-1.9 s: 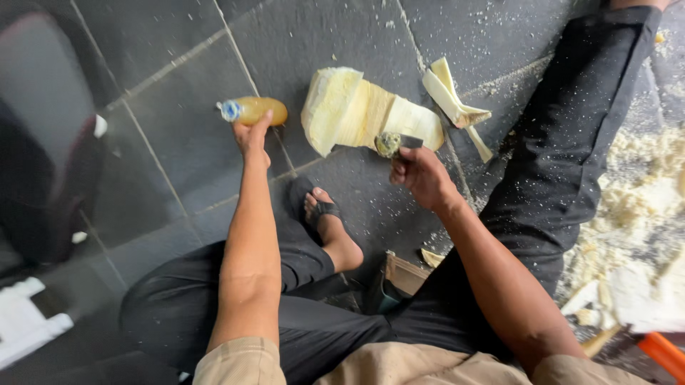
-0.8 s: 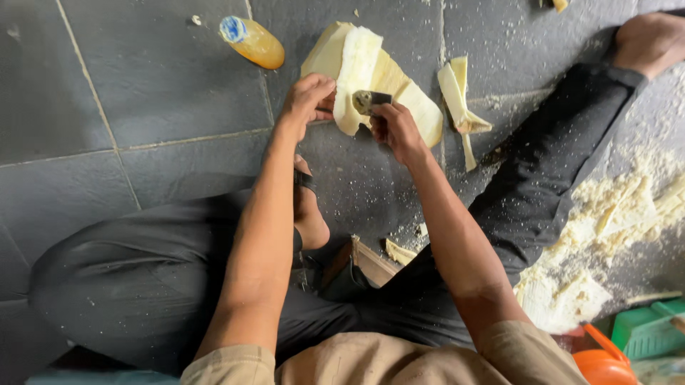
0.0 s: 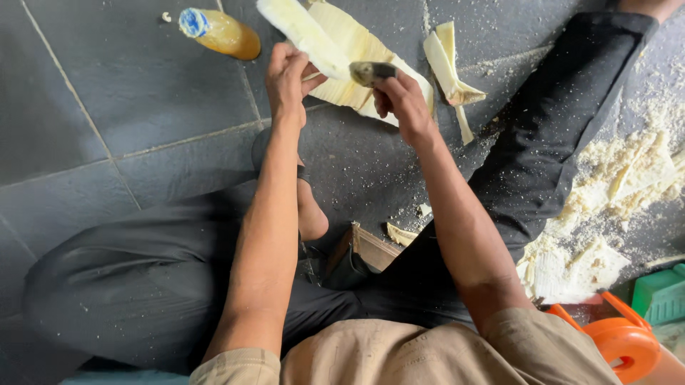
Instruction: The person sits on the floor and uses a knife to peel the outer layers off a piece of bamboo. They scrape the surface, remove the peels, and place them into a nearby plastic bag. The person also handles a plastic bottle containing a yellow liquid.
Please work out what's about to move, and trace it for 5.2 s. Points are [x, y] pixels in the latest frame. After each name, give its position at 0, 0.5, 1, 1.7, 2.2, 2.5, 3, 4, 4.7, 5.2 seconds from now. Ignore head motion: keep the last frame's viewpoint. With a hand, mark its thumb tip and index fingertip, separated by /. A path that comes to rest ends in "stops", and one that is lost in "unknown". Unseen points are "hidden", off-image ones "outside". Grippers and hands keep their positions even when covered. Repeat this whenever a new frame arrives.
dark scraper with glue-caked tip: [371, 73] [393, 63] [432, 83] [460, 145] [453, 167] [496, 186] [528, 131] [683, 53] [661, 16] [659, 31]
small pale foam strip: [305, 37] [322, 25] [359, 7] [438, 35] [416, 7] outside [480, 81] [453, 140] [451, 143] [449, 126]
left hand: [307, 56]/[305, 54] [320, 43]/[313, 46] [359, 64]/[355, 60] [398, 103]/[402, 104] [371, 72]/[366, 66] [344, 50]/[338, 40] [388, 161]/[394, 158] [367, 173]/[363, 179] [377, 189]/[381, 191] [371, 162]/[368, 170]
right hand: [377, 85]/[374, 92] [395, 76]/[394, 85] [445, 95]/[437, 109] [489, 180]/[441, 147] [487, 193]/[439, 157] [524, 211]/[477, 182] [563, 172]/[503, 144] outside/[664, 58] [679, 77]/[656, 19] [674, 83]/[643, 28]

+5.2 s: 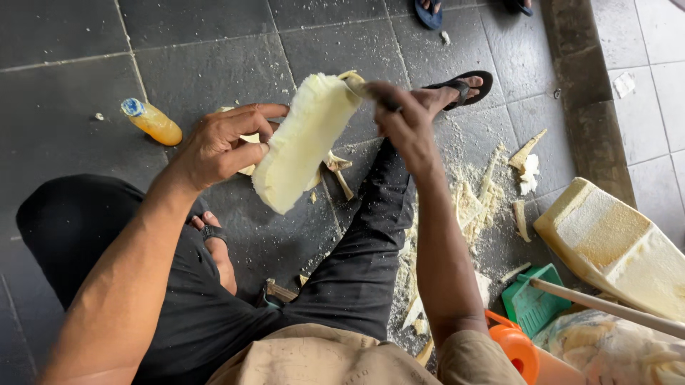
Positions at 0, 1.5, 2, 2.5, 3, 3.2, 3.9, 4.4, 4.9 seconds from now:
dark scraper with glue-caked tip: [372, 94] [325, 135] [328, 122] [300, 162] [326, 146] [379, 143] [365, 188] [449, 224] [482, 321]
small pale foam strip: [305, 141] [320, 122] [331, 140] [288, 87] [277, 87] [276, 90] [273, 156] [335, 217] [395, 276]
left hand: [260, 151]/[260, 155] [294, 139]/[297, 138] [294, 147]/[296, 150] [271, 115]/[264, 115] [245, 100]/[240, 101] [248, 100]/[245, 100] [266, 172]/[265, 166] unknown
right hand: [385, 111]/[369, 94] [337, 153]/[314, 132] [351, 137]/[325, 119] [326, 178]/[299, 153] [349, 167]/[326, 142] [382, 163]/[376, 143] [375, 202]/[366, 203] [448, 238]/[444, 235] outside

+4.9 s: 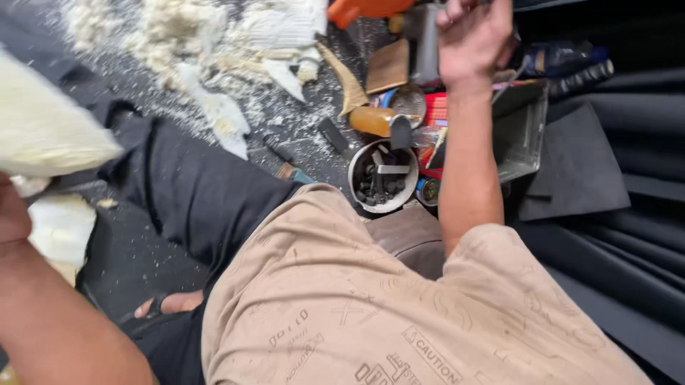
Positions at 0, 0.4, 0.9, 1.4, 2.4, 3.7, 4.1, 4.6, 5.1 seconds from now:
dark scraper with glue-caked tip: [264, 47] [383, 30] [372, 20] outside outside outside [52, 160] [46, 179] outside
small pale foam strip: [218, 125] [292, 67] [315, 75] outside stops
large carved cream foam block: [56, 241] [56, 241] [56, 241] [56, 241] [68, 268] outside [6, 276] [34, 268] [34, 268]
right hand: outside/[475, 5] [394, 56]/[345, 48] [386, 36]/[349, 25] outside outside/[171, 26] outside [64, 159]/[62, 149] [65, 183]/[37, 162] outside/[1, 257]

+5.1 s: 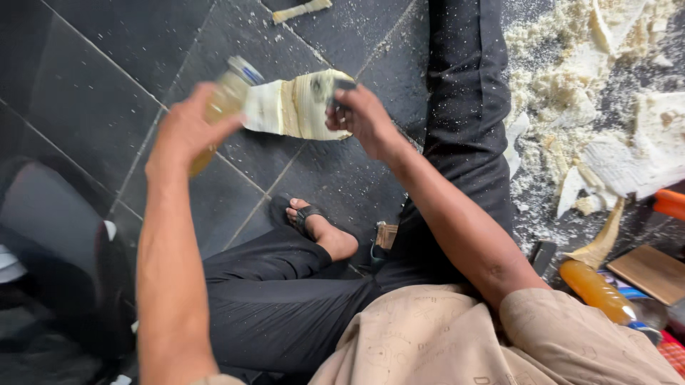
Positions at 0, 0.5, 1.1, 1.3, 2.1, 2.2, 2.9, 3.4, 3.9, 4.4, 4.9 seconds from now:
plastic bottle of yellow liquid: [219, 112] [258, 141] [225, 118] [215, 148] [222, 153] stops
dark scraper with glue-caked tip: [336, 91] [319, 125] [326, 128] [362, 89] [399, 63] [394, 59] [379, 106] outside [352, 127] [385, 70] [284, 137]
large carved cream foam block: [294, 107] [294, 107] [294, 107] [294, 107] [296, 106] [295, 95] [263, 49] [261, 34] [261, 52] [283, 48] [305, 125]
left hand: [244, 123]/[218, 101] [277, 167]/[244, 140] [251, 133]/[220, 116] [225, 133]/[184, 143] [323, 121]/[325, 130] [318, 107]/[324, 110] [284, 93]/[303, 90] [280, 91]/[304, 79] [276, 101]/[299, 89] [273, 92]/[302, 82] [336, 149]/[341, 149]
right hand: [340, 92]/[334, 99] [327, 130]/[322, 136] [339, 127]/[333, 139] [373, 88]/[364, 101] [403, 68]/[394, 76] [401, 66]/[394, 71] [396, 97]/[363, 74] [428, 37]/outside [378, 133]/[348, 117] [400, 103]/[369, 80] [297, 146]/[291, 129]

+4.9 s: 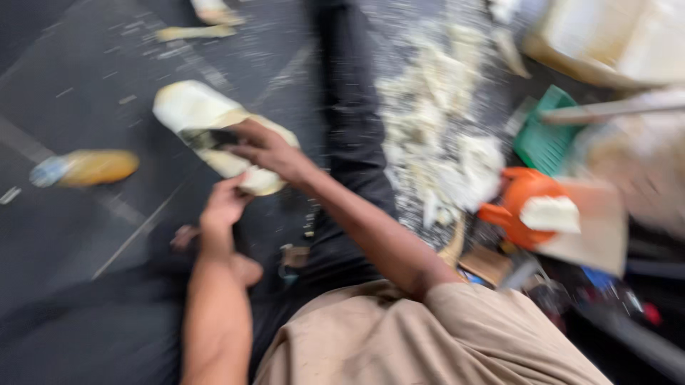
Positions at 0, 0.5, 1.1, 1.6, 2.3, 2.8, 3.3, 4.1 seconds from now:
dark scraper with glue-caked tip: [209, 138] [100, 121] hidden hidden [33, 139] stops
large carved cream foam block: [225, 134] [271, 121] [239, 131] stops
flat foam slab with yellow stain: [437, 80] [437, 80] [437, 80] [471, 119] [484, 99] [514, 175] [482, 179] [499, 188]
left hand: [257, 162]/[261, 164] [224, 197]/[191, 225] [250, 179]/[241, 178] [249, 178]/[244, 174] [238, 177]/[223, 173] [322, 130]/[327, 104] [435, 181]/[432, 165] [438, 231]/[460, 205]
right hand: [228, 146]/[221, 130] [120, 136]/[89, 111] [442, 155]/[438, 145] [438, 161]/[435, 154] [452, 133]/[455, 137] [484, 183]/[484, 188] [465, 197]/[465, 182] [477, 183]/[470, 173]

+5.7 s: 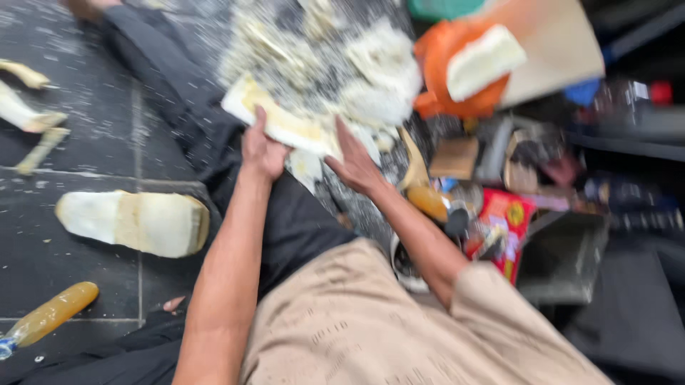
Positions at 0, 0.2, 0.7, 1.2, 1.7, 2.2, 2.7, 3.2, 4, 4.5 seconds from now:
large carved cream foam block: [133, 220] [133, 220] [133, 220] [133, 220] [134, 217] [10, 144] outside outside [106, 241] [89, 255]
flat foam slab with yellow stain: [284, 118] [276, 123] [318, 127] [344, 114] [270, 123] [133, 113] [133, 108] [125, 111] [192, 160] [220, 165]
left hand: [263, 103]/[280, 101] [269, 106]/[284, 104] [276, 104]/[247, 64] [64, 263]/[45, 284] [155, 226]/[169, 223] [65, 189]/[75, 164] [80, 179]/[80, 163] [94, 176]/[91, 156] [158, 235]/[184, 238] [223, 151]/[217, 147]
right hand: [315, 158]/[328, 118] [310, 169]/[310, 121] [326, 138]/[322, 102] [352, 114]/[345, 94] [286, 119]/[271, 127] [151, 135]/[138, 84] [149, 147]/[130, 97] [163, 167]/[119, 104] [203, 157]/[207, 147] [231, 165]/[245, 155]

